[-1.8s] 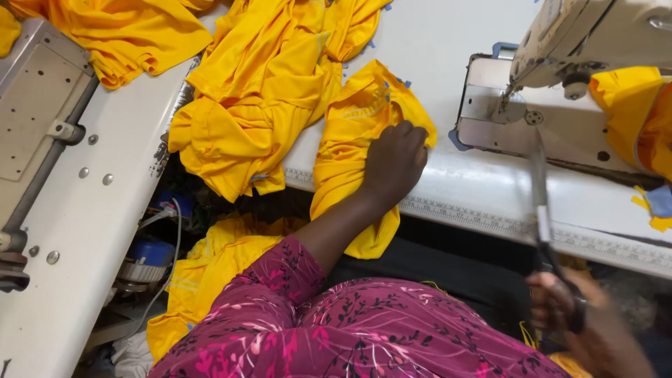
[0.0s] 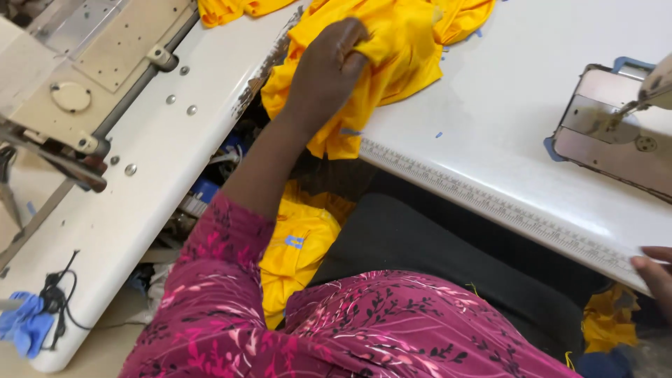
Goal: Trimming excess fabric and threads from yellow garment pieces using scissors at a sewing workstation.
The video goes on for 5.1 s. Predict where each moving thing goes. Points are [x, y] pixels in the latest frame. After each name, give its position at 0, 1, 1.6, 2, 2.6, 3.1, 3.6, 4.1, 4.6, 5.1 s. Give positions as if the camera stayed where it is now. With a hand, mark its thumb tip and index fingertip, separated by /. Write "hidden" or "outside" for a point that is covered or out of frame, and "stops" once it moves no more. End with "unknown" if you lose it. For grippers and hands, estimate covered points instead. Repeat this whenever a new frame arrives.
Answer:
black-handled tailor's scissors: hidden hidden outside outside outside outside outside [664, 293] [592, 295] [595, 283]
yellow shirt with blue stripes: [391, 47] [632, 196] [549, 189] [558, 238] [538, 226] [591, 241] [533, 235] [539, 216] [541, 222] [539, 224]
left hand: [360, 55]/[360, 49] [536, 102]/[547, 78] [584, 170]/[599, 143] [610, 220]/[626, 141] [576, 205]/[660, 159] [602, 165]/[669, 139] [557, 180]/[536, 175] [550, 142]/[555, 136] [568, 169]/[576, 140] [564, 181]/[582, 152]
right hand: [637, 259]/[640, 250] outside [585, 228]/[578, 209] outside/[622, 208] [567, 227]/[587, 170] [668, 221]/[656, 242] outside [620, 335]/[628, 341] [573, 364]/[593, 365] [563, 342]/[583, 366]

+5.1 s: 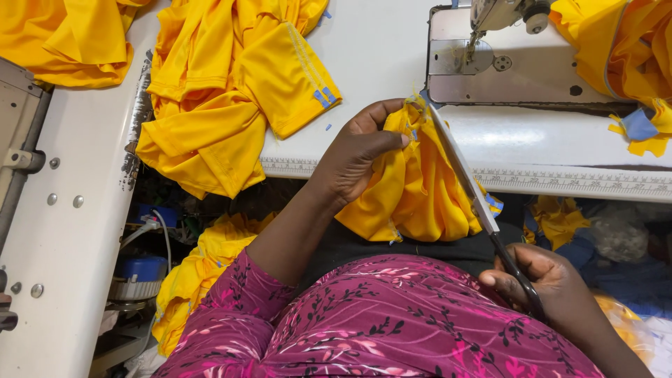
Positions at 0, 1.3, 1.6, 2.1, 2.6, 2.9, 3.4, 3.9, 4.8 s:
black-handled tailor's scissors: [484, 213] [483, 220] [484, 219] [522, 179] [516, 112] [555, 125] [528, 208] [520, 221] [539, 220]
yellow shirt with blue stripes: [415, 184] [417, 193] [416, 193] [419, 193] [419, 200] [428, 204] [413, 205] [415, 215] [415, 203]
blue fabric scrap with yellow thread: hidden hidden hidden hidden hidden hidden hidden [428, 163] [413, 110]
left hand: [408, 141]/[414, 106] [404, 163]/[417, 134] [405, 166]/[416, 135] [399, 160]/[418, 113] [421, 139]/[427, 143] [445, 185]/[433, 154] [427, 165]/[422, 155] [431, 180]/[432, 169] [416, 125]/[411, 140]
right hand: [481, 276]/[503, 290] [487, 285]/[508, 286] [488, 283]/[509, 283] [485, 255]/[502, 239] [468, 178]/[485, 174] [496, 193]/[512, 187] [514, 271]/[547, 262] [510, 285]/[577, 282] [536, 299]/[543, 280]

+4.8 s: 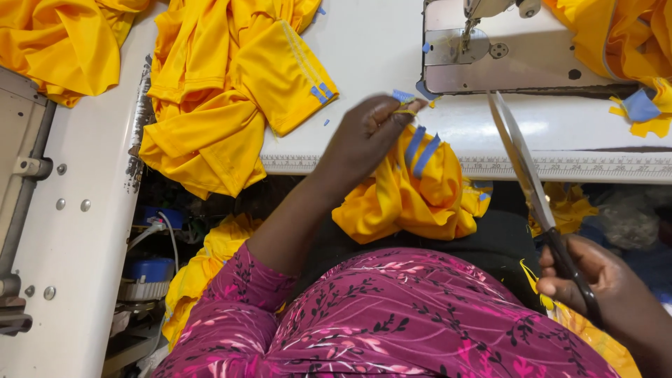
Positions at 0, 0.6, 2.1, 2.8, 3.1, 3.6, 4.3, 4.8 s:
black-handled tailor's scissors: [541, 207] [524, 163] [581, 84] [587, 84] stops
yellow shirt with blue stripes: [412, 194] [412, 194] [412, 194] [412, 194] [394, 194] [445, 198] [453, 194] [515, 189]
blue fabric scrap with yellow thread: [410, 101] [390, 93] [324, 94] stops
left hand: [409, 111]/[406, 127] [400, 97]/[394, 100] [457, 70]/[459, 43] outside [404, 67]/[398, 55] [452, 156]/[453, 145] [407, 135]/[409, 135] [376, 122]/[422, 77]
right hand: [539, 285]/[546, 266] [523, 220]/[608, 233] [582, 136]/[576, 111] [487, 130]/[492, 113] [431, 196]/[448, 209] [489, 142]/[486, 147] [512, 221]/[522, 201] [627, 176]/[660, 148]

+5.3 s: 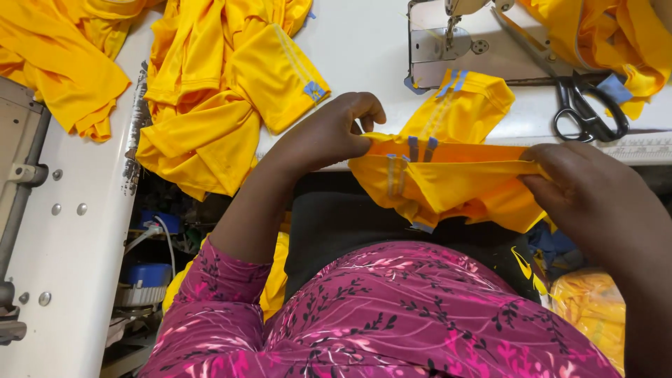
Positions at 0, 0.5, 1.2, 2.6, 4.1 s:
yellow shirt with blue stripes: [454, 168] [455, 165] [442, 160] [407, 192] [400, 169]
left hand: [360, 143]/[380, 125] [386, 109]/[385, 120] [371, 97]/[368, 110] [383, 176]/[401, 148] [396, 95]/[387, 92]
right hand: [526, 181]/[525, 162] [524, 176]/[533, 168] [529, 173]/[538, 166] [489, 154]/[490, 149] [445, 139]/[451, 138]

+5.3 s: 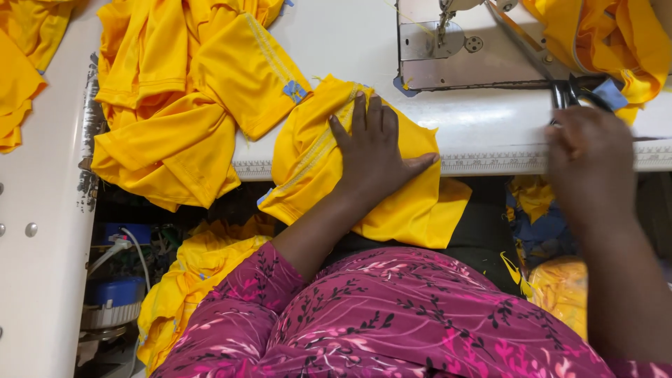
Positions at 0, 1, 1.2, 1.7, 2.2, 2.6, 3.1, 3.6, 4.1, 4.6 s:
black-handled tailor's scissors: [556, 73] [491, 186] [494, 190] [475, 171] [493, 181] [473, 162] [550, 171] [582, 115] [581, 88] [582, 82]
yellow shirt with blue stripes: [362, 168] [345, 163] [345, 161] [342, 161] [343, 160] [344, 159] [369, 170] [369, 170] [383, 184] [370, 208]
left hand: [432, 158]/[386, 108] [429, 162]/[382, 104] [434, 162]/[380, 107] [432, 162]/[379, 101] [433, 164]/[380, 99] [435, 162]/[379, 90] [506, 233]/[491, 197] [463, 109]/[442, 67] [395, 128]/[382, 113] [427, 279]/[417, 279]
right hand: [551, 129]/[553, 115] [490, 240]/[539, 241] [497, 246]/[542, 253] [477, 225]/[529, 225] [492, 246]/[552, 246] [480, 216]/[524, 218] [552, 234]/[547, 235] [573, 164]/[610, 190] [563, 145]/[580, 134] [425, 179]/[415, 179]

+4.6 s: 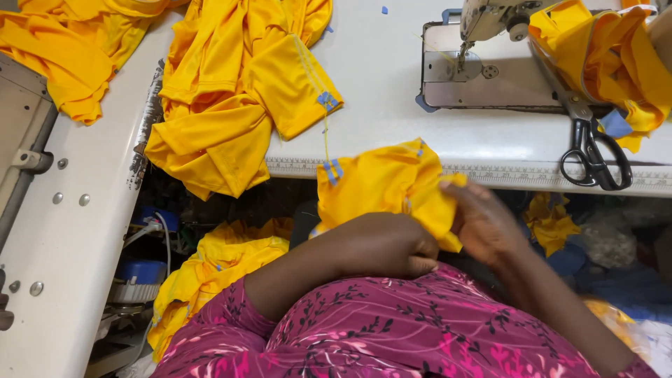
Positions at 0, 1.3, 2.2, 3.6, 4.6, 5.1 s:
yellow shirt with blue stripes: [391, 194] [424, 154] [396, 146] stops
yellow collar band: hidden hidden [556, 160] [433, 191] [434, 201] [426, 175]
left hand: [436, 265]/[427, 270] [389, 119]/[374, 80] [514, 172]/[509, 89] [439, 163]/[456, 148] [438, 188]/[435, 191] [442, 167]/[434, 162]
right hand: [440, 183]/[431, 184] [498, 101]/[511, 93] [622, 139]/[589, 126] [478, 163]/[473, 150] [448, 192]/[444, 181] [553, 160]/[555, 148]

